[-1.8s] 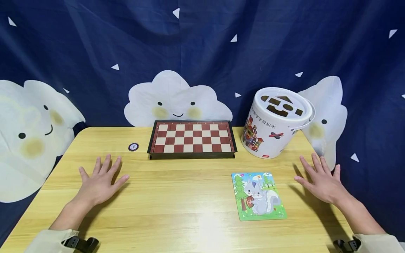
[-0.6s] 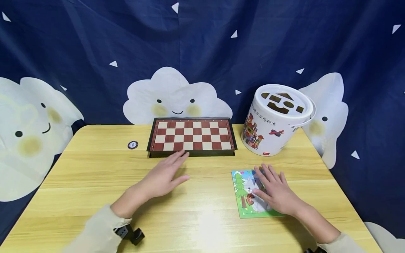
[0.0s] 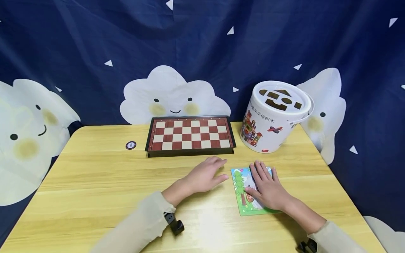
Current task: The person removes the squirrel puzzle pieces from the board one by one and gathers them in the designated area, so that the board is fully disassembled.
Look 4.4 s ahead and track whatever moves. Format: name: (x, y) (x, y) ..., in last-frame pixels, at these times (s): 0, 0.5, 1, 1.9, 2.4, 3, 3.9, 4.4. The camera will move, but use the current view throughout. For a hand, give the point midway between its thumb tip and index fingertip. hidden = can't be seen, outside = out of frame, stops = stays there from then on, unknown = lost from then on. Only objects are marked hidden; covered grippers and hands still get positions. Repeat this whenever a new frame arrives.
green treetop and sky puzzle piece: (240, 177) (240, 177) (240, 177) (240, 176) (240, 176) (240, 176) (232, 174) (198, 178)
left hand: (227, 169) (235, 171) (235, 174) (237, 174) (237, 173) (238, 173) (226, 169) (194, 173)

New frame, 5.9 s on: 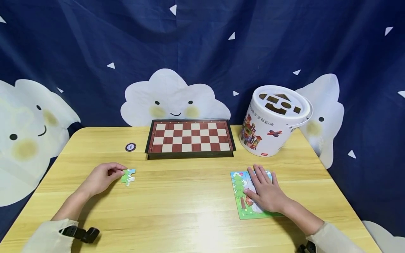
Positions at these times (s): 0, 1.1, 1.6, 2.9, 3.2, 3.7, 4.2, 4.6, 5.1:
blue sky and squirrel ears puzzle piece: hidden (252, 177) (252, 177) (252, 177) (253, 177) (252, 177) (248, 176) (231, 175) (206, 170)
left hand: (123, 173) (169, 162) (216, 167) (245, 180) (245, 180) (246, 178) (239, 176) (222, 176) (197, 172)

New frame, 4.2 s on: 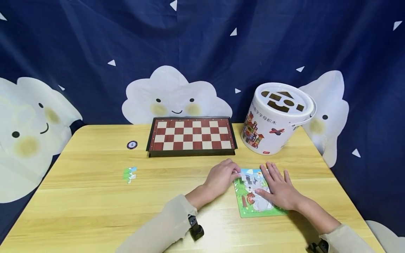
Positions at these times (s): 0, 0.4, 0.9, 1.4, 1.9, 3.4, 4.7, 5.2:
blue sky and squirrel ears puzzle piece: (250, 175) (232, 174) (207, 168) (178, 167) (156, 168) (153, 170) stops
left hand: (240, 175) (223, 174) (198, 171) (168, 170) (145, 171) (201, 171) (261, 184) (262, 183)

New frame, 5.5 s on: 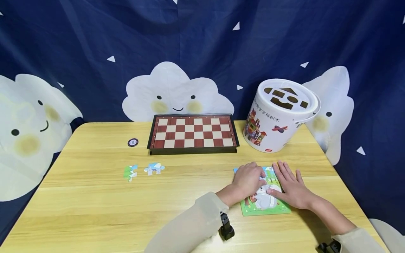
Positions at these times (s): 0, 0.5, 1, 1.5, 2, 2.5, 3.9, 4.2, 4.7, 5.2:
green and blue meadow puzzle piece: (270, 174) (270, 174) (270, 174) (269, 173) (269, 173) (269, 173) (250, 174) (237, 174) (211, 172) (191, 167)
left hand: (265, 181) (265, 181) (265, 181) (266, 181) (265, 181) (270, 172) (250, 169) (237, 168) (210, 166) (190, 161)

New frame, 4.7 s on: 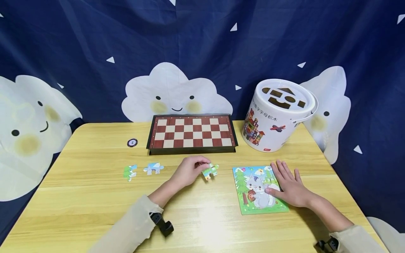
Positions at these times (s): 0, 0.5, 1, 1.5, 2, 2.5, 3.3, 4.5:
green and blue meadow puzzle piece: (210, 171) (190, 166) (181, 166) stops
left hand: (209, 166) (189, 160) (180, 161) (180, 161) (187, 164) (224, 176) (244, 186) (242, 185)

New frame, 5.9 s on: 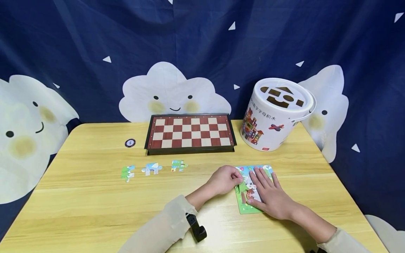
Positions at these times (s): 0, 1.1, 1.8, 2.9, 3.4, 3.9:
tree and acorn puzzle piece: (246, 186) (242, 184) (195, 179) (126, 189) stops
left hand: (242, 182) (236, 177) (188, 174) (118, 185) (119, 186) (120, 182)

